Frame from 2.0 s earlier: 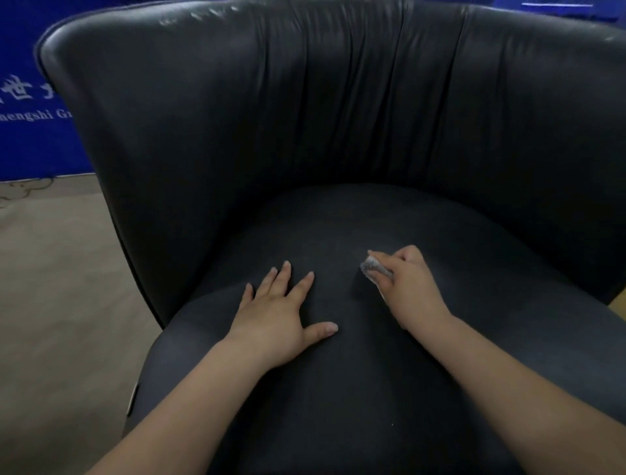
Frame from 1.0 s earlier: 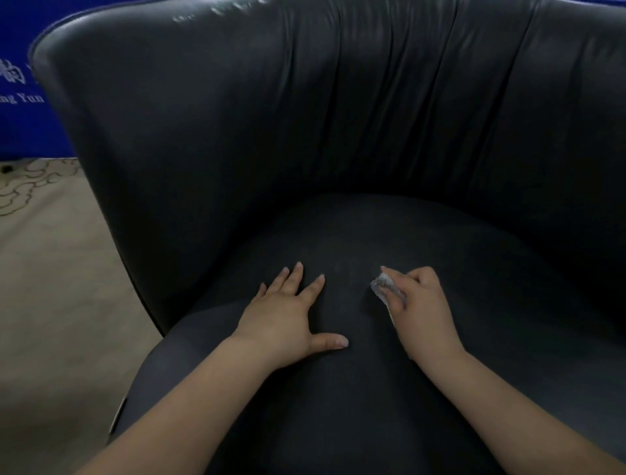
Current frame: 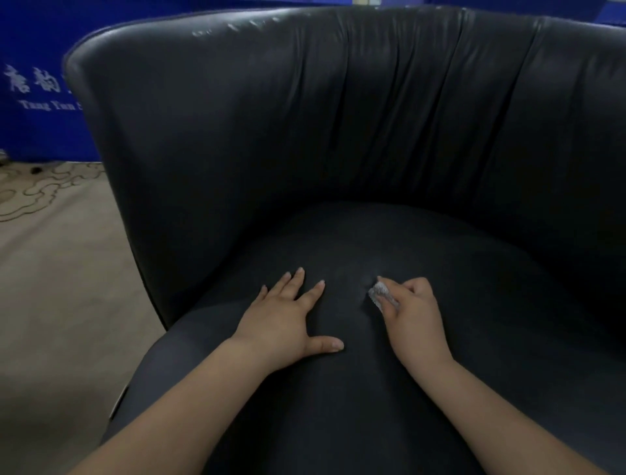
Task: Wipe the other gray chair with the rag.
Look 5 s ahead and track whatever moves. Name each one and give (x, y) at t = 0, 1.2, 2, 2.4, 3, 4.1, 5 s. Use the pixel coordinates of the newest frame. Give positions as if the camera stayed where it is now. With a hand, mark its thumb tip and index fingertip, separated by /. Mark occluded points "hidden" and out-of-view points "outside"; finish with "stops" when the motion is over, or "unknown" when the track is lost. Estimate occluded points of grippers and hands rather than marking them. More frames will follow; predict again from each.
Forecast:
gray rag: (379, 295) (387, 267) (350, 167) (263, 5) (249, 1) (279, 45) (290, 21)
left hand: (342, 345)/(324, 276) (323, 351)/(325, 270) (240, 182)/(260, 137) outside (138, 23)/outside (201, 32)/(249, 10) (259, 24)/(309, 5)
right hand: (380, 295)/(378, 273) (386, 265)/(384, 255) (347, 161)/(353, 144) outside outside (278, 38)/(307, 37) (289, 21)/(315, 10)

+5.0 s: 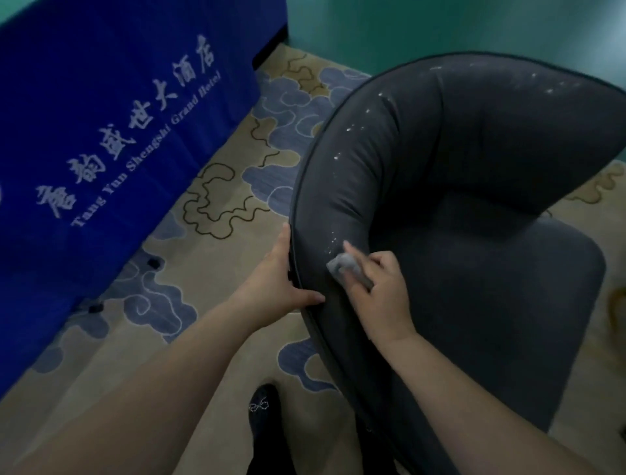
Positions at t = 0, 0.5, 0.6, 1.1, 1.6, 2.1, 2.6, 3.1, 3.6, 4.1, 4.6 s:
gray rag: (345, 268) (356, 258) (342, 272) (373, 269) (340, 223) (370, 187) (349, 151) (378, 156) (361, 114) (412, 116) (392, 94)
left hand: (323, 296)/(293, 214) (309, 281)/(297, 196) (308, 280)/(296, 196) (307, 281)/(294, 197) (308, 247)/(300, 171) (321, 213)/(308, 145) (319, 177)/(334, 113) (318, 155)/(349, 98) (330, 143)/(362, 89) (351, 129)/(376, 75) (361, 120)/(384, 70)
right hand: (343, 269)/(348, 238) (356, 253)/(370, 231) (341, 272)/(356, 245) (375, 261)/(388, 245) (341, 223)/(355, 198) (373, 177)/(386, 166) (349, 147)/(364, 135) (383, 146)/(398, 146) (362, 111)/(382, 95) (417, 107)/(437, 104) (389, 95)/(410, 73)

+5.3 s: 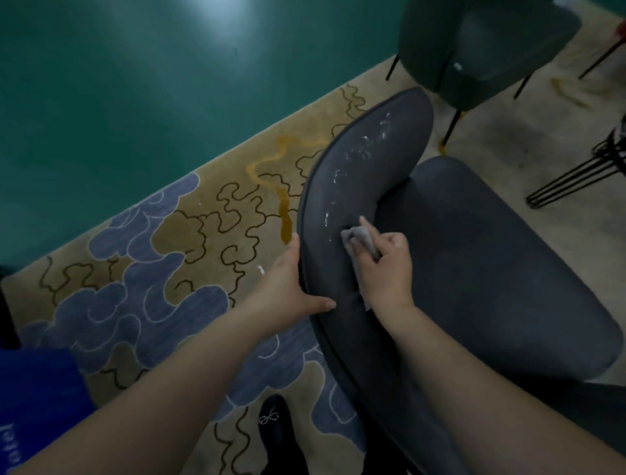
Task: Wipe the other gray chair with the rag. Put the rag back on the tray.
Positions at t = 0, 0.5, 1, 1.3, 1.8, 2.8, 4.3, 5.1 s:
gray rag: (357, 242) (336, 217) (351, 179) (354, 169) (346, 155) (388, 112) (386, 126) (467, 98)
left hand: (338, 304)/(300, 226) (325, 272)/(296, 204) (333, 246)/(303, 179) (334, 234)/(305, 165) (334, 200)/(325, 140) (348, 159)/(360, 115) (342, 139)/(365, 105) (384, 53)/(397, 42)
right hand: (355, 236)/(363, 213) (332, 217)/(338, 190) (343, 177)/(354, 155) (346, 166)/(359, 144) (336, 155)/(351, 129) (378, 109)/(394, 96) (378, 119)/(395, 113) (465, 84)/(470, 96)

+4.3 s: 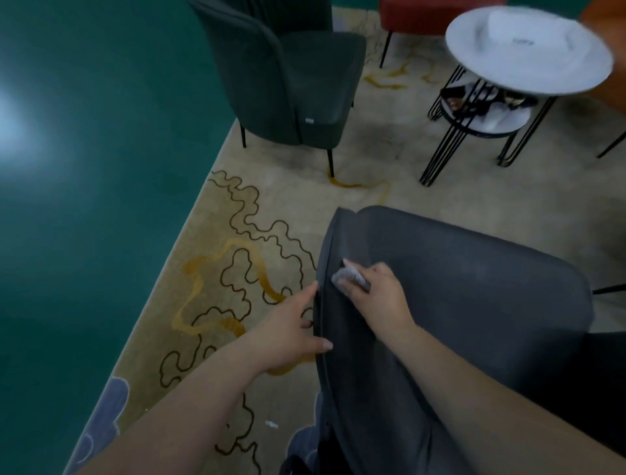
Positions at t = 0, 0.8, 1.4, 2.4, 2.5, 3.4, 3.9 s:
gray rag: (349, 279) (397, 207) (405, 131) (476, 16) (483, 7) outside outside
left hand: (333, 344)/(316, 275) (290, 204)/(288, 178) (284, 98)/(292, 71) outside outside outside outside
right hand: (339, 280)/(344, 257) (389, 197)/(393, 198) (400, 121)/(400, 126) (478, 4)/(493, 4) outside outside outside

